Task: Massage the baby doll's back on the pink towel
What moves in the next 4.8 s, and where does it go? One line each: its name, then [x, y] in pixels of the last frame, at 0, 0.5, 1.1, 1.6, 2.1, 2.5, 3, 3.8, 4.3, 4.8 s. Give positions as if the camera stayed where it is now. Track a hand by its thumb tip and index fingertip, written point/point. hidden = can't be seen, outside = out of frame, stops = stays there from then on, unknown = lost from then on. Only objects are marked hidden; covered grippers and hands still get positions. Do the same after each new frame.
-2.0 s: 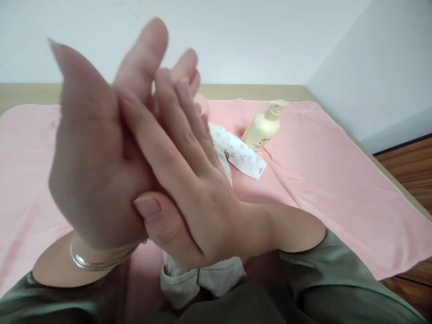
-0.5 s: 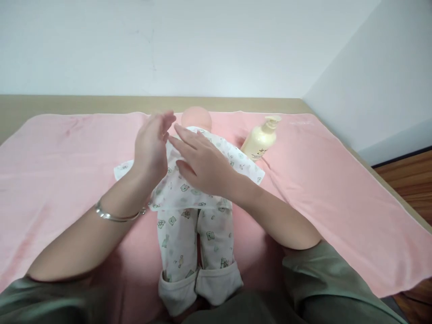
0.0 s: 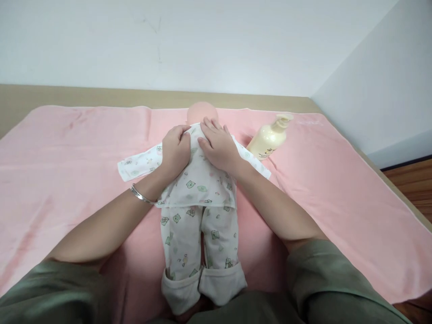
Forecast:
left hand: [186, 134]/[193, 130] [186, 134]/[193, 133] [187, 134]/[194, 134] [186, 135]/[194, 135] [185, 135]/[193, 135] [184, 136]/[192, 135] [192, 143]/[197, 132] [195, 139]/[196, 138] [195, 140]/[196, 141] [196, 144]/[196, 136]
right hand: [200, 139]/[199, 123] [201, 138]/[199, 123] [204, 137]/[201, 125] [200, 139]/[197, 125] [194, 148]/[191, 132] [189, 157]/[183, 140] [202, 137]/[213, 127] [202, 146]/[209, 143] [202, 145]/[206, 136] [204, 139]/[211, 137]

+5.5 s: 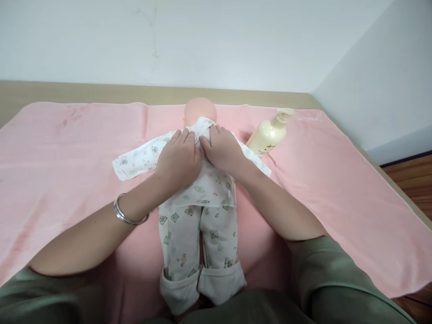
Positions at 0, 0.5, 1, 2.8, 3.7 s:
left hand: [197, 145]/[197, 137] [188, 128]/[188, 124] [188, 134]/[189, 140] [193, 136]/[190, 145] [191, 132]/[185, 142]
right hand: [203, 135]/[208, 135] [207, 125]/[210, 132] [198, 140]/[209, 137] [202, 136]/[210, 140] [199, 134]/[207, 143]

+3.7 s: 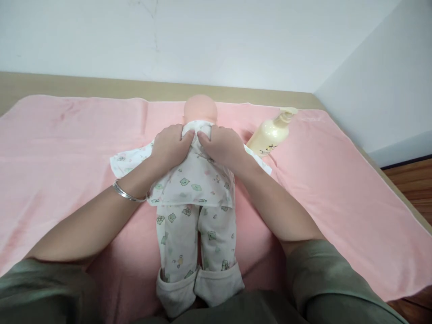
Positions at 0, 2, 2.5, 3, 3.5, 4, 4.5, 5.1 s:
left hand: [191, 130]/[185, 140] [191, 137]/[193, 136] [198, 145]/[200, 129] [191, 136]/[196, 133] [169, 109]/[177, 102] [166, 105]/[175, 104] [167, 105]/[178, 105] [175, 110]/[185, 111]
right hand: [199, 132]/[207, 141] [201, 134]/[209, 131] [204, 130]/[210, 127] [200, 138]/[200, 130] [191, 145]/[187, 129] [191, 149]/[183, 136] [190, 149]/[179, 140] [187, 154]/[179, 143]

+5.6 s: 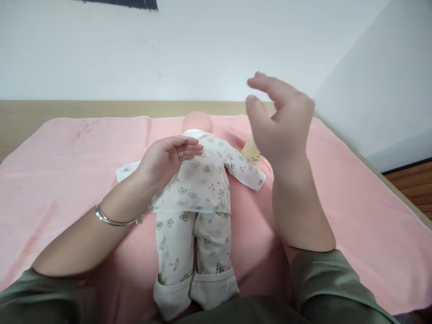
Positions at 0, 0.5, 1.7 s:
left hand: [185, 136]/[195, 141] [231, 99]/[250, 112] [209, 124]/[227, 124]
right hand: [255, 97]/[240, 81] [304, 71]/[295, 54] [246, 110]/[246, 104]

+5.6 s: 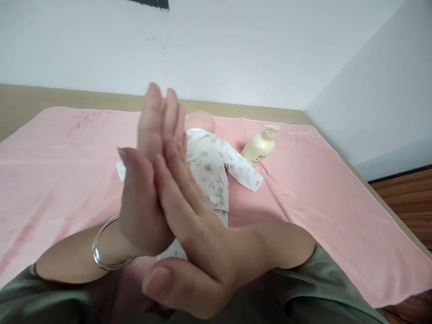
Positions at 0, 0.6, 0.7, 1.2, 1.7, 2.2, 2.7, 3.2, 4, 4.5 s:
baby doll in white printed pajamas: [201, 191] [192, 194] stops
left hand: [137, 138]/[174, 84] [178, 138]/[185, 134] [180, 140]/[188, 137] [181, 142]/[189, 137] [181, 144]/[189, 138] [182, 143]/[190, 138] [182, 144]/[189, 138] [183, 143]/[188, 134] [193, 147]/[194, 138] [189, 144]/[193, 144]
right hand: [131, 260]/[142, 160] [188, 154]/[179, 143] [190, 149]/[184, 138] [190, 157]/[184, 142] [186, 162]/[186, 143] [199, 146]/[202, 131] [197, 146]/[200, 130] [193, 149]/[195, 135] [202, 142]/[206, 141] [197, 152]/[202, 145]

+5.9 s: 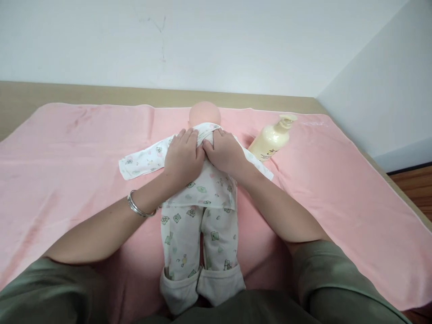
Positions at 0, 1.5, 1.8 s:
right hand: [207, 138]/[211, 136] [203, 142]/[213, 127] [203, 143]/[211, 128]

